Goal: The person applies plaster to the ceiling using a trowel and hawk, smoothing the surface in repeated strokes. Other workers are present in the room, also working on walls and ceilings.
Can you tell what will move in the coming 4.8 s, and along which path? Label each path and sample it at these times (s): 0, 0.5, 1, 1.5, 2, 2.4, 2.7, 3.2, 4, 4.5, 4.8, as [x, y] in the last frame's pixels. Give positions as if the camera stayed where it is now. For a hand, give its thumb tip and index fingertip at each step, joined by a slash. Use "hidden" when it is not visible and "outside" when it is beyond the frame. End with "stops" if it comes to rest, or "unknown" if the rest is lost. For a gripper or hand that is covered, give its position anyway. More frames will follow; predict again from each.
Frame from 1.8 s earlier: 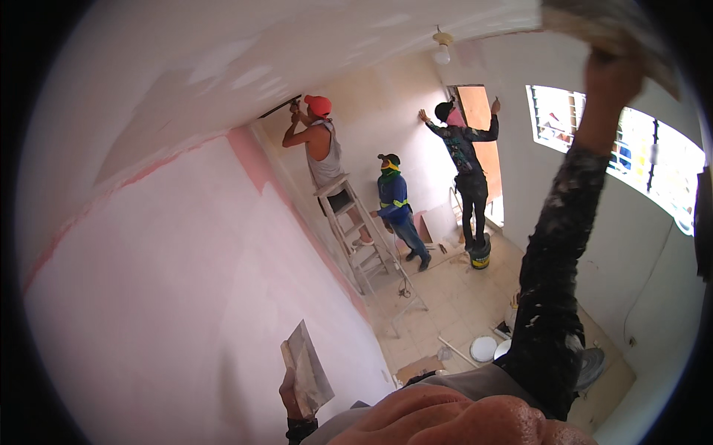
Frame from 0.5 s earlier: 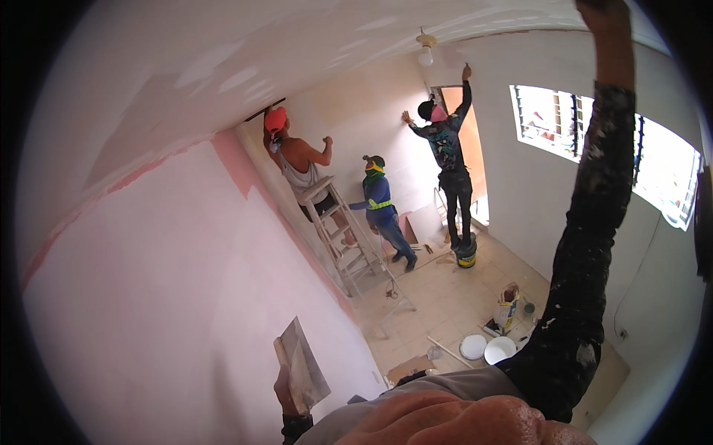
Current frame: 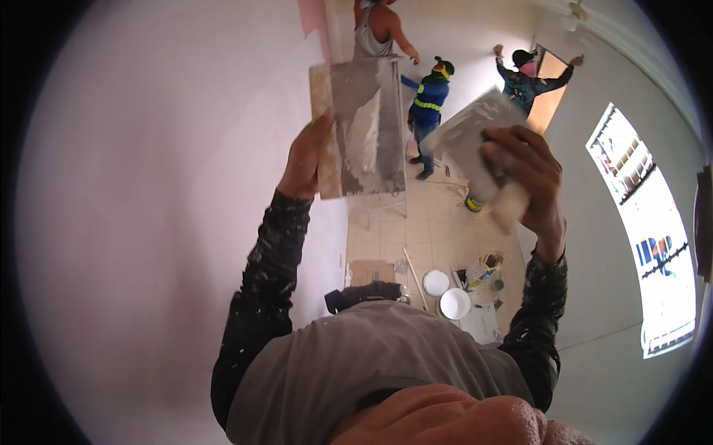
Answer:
wide metal plaster scraper with wooden grip: [359, 128] [359, 101] [230, 172] [254, 251] [258, 230] [252, 252] [251, 248] [274, 231] [275, 247] [276, 242] [285, 224]
wide metal plaster scraper with wooden grip: [479, 150] [459, 157] outside outside hidden hidden hidden hidden hidden outside hidden
left hand: [321, 120]/[339, 118] [335, 110]/[330, 73] [196, 181]/[213, 164] [229, 251]/[242, 240] [234, 227]/[251, 218] [228, 255]/[241, 249] [228, 254]/[244, 247] [249, 233]/[265, 226] [249, 246]/[267, 237] [249, 243]/[268, 233] [257, 220]/[278, 211]
right hand: [497, 179]/[495, 145] [471, 178]/[442, 168] outside outside unknown

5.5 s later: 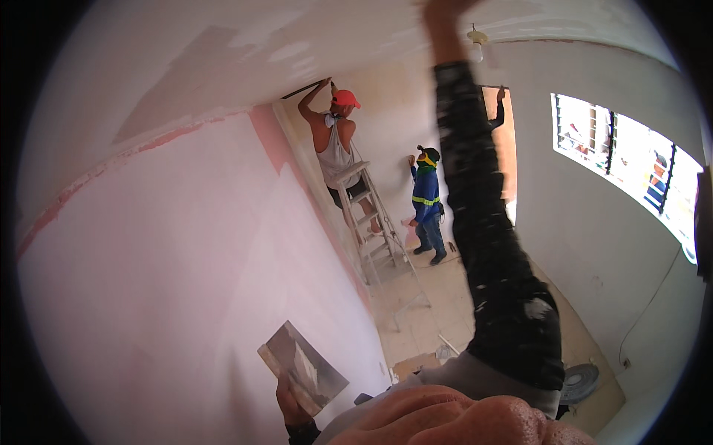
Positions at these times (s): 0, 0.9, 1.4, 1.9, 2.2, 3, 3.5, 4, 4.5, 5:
wide metal plaster scraper with wooden grip: [303, 367] [315, 361] [315, 360] [309, 375] [304, 387] [305, 382] [316, 315] [327, 317] [302, 354] [320, 305]
wide metal plaster scraper with wooden grip: hidden hidden [537, 21] [479, 31] [468, 11] [502, 9] [338, 152] [558, 27] outside [322, 234]
left hand: [281, 372]/[297, 362] [291, 367]/[306, 356] [291, 366]/[306, 356] [285, 378]/[299, 367] [281, 394]/[294, 380] [286, 378]/[299, 367] [289, 317]/[308, 299] [303, 319]/[320, 307] [279, 359]/[292, 343] [295, 310]/[313, 291]
right hand: outside outside [511, 14]/[522, 11] [457, 26]/[465, 16] outside outside [338, 181]/[324, 146] [543, 43]/[544, 26] outside [333, 250]/[302, 221]

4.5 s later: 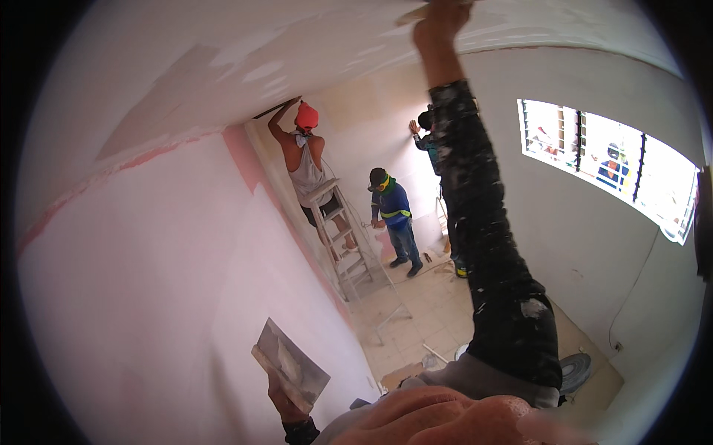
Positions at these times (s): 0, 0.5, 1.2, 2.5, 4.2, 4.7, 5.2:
wide metal plaster scraper with wooden grip: [291, 365] [306, 315] [320, 288] [302, 321] [298, 344] [300, 357] [300, 347]
wide metal plaster scraper with wooden grip: [432, 9] [306, 240] [461, 256] [527, 85] [521, 8] [583, 20] [511, 9]
left hand: [268, 371]/[280, 355] [281, 321]/[298, 302] [306, 300]/[316, 290] [311, 342]/[296, 319] [304, 365]/[291, 342] [304, 370]/[308, 367] [299, 368]/[289, 340]
right hand: outside [316, 256]/[286, 228] [474, 249]/[469, 242] [530, 117]/[523, 92] outside [587, 6]/[587, 1] [480, 9]/[500, 3]

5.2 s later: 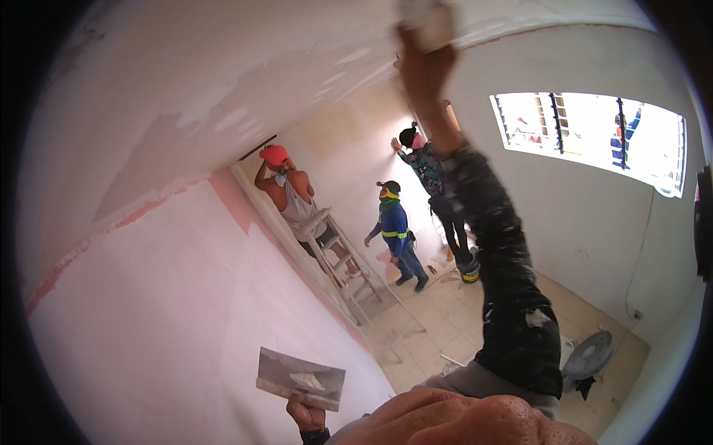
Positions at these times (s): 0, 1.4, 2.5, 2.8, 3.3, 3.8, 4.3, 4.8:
wide metal plaster scraper with wooden grip: [301, 378] [305, 393] [299, 392] [297, 382] [304, 391] [304, 393] [293, 395] [297, 392]
wide metal plaster scraper with wooden grip: [428, 18] [516, 16] outside [281, 15] outside outside [87, 156] [494, 4]
left hand: [301, 397]/[290, 373] [304, 405]/[305, 399] [301, 409]/[294, 387] [298, 401]/[290, 375] [310, 404]/[308, 401] [304, 413]/[295, 388] [297, 408]/[291, 389] [305, 406]/[303, 398]
right hand: [395, 29]/[417, 15] [505, 18]/[524, 6] outside [249, 9]/outside outside [504, 3]/outside [105, 177]/[76, 123] [487, 7]/outside

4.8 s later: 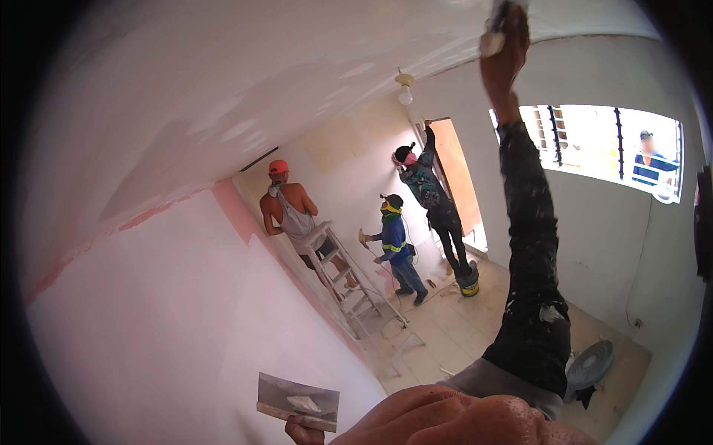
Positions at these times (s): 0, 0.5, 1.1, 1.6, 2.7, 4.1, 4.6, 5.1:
wide metal plaster scraper with wooden grip: [297, 402] [311, 391] [305, 373] [293, 414] [294, 400] [297, 396] [308, 380] [332, 370]
wide metal plaster scraper with wooden grip: [498, 24] [502, 41] [427, 44] [383, 8] hidden [499, 32] [447, 155] [341, 345]
left hand: [306, 416]/[303, 408] [312, 405]/[310, 395] [304, 395]/[301, 369] [294, 430]/[290, 407] [298, 415]/[299, 412] [293, 412]/[293, 394] [296, 397]/[303, 387] [306, 375]/[326, 358]
right hand: [491, 27]/[518, 7] [490, 38]/[511, 23] [404, 38]/[422, 11] outside [469, 35]/[488, 19] [482, 42]/[480, 24] [366, 22]/outside [363, 363]/[333, 352]

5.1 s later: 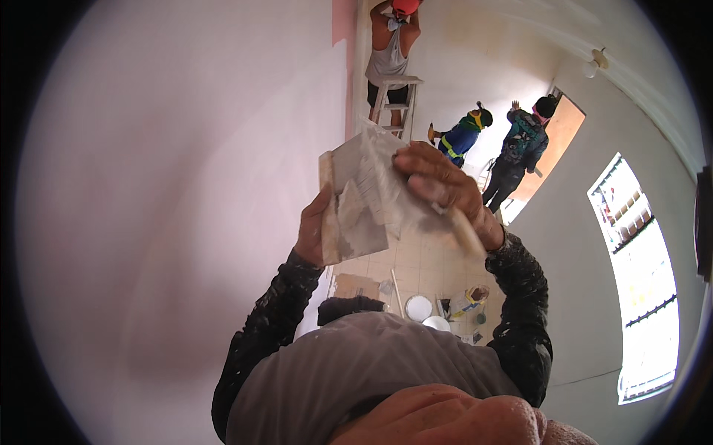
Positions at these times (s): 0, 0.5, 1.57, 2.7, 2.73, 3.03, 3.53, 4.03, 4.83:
wide metal plaster scraper with wooden grip: [354, 200] [334, 165] [280, 207] [291, 258] [291, 258] [292, 252] [269, 257] [262, 259] [260, 271]
wide metal plaster scraper with wooden grip: [414, 184] [438, 197] [547, 18] [393, 276] [392, 273] [396, 268] [380, 264] [370, 264] [369, 262]
left hand: [322, 186]/[358, 182] [308, 169]/[328, 157] [249, 202]/[280, 188] [267, 248]/[290, 247] [266, 247]/[289, 246] [269, 244]/[288, 241] [247, 250]/[265, 246] [239, 254]/[257, 252] [235, 272]/[257, 261]
right hand: [414, 221]/[405, 185] [461, 187]/[441, 175] [495, 21]/[501, 0] [385, 278]/[390, 270] [385, 278]/[389, 272] [389, 272]/[393, 271] [380, 275]/[385, 266] [369, 275]/[374, 268] [370, 275]/[375, 267]

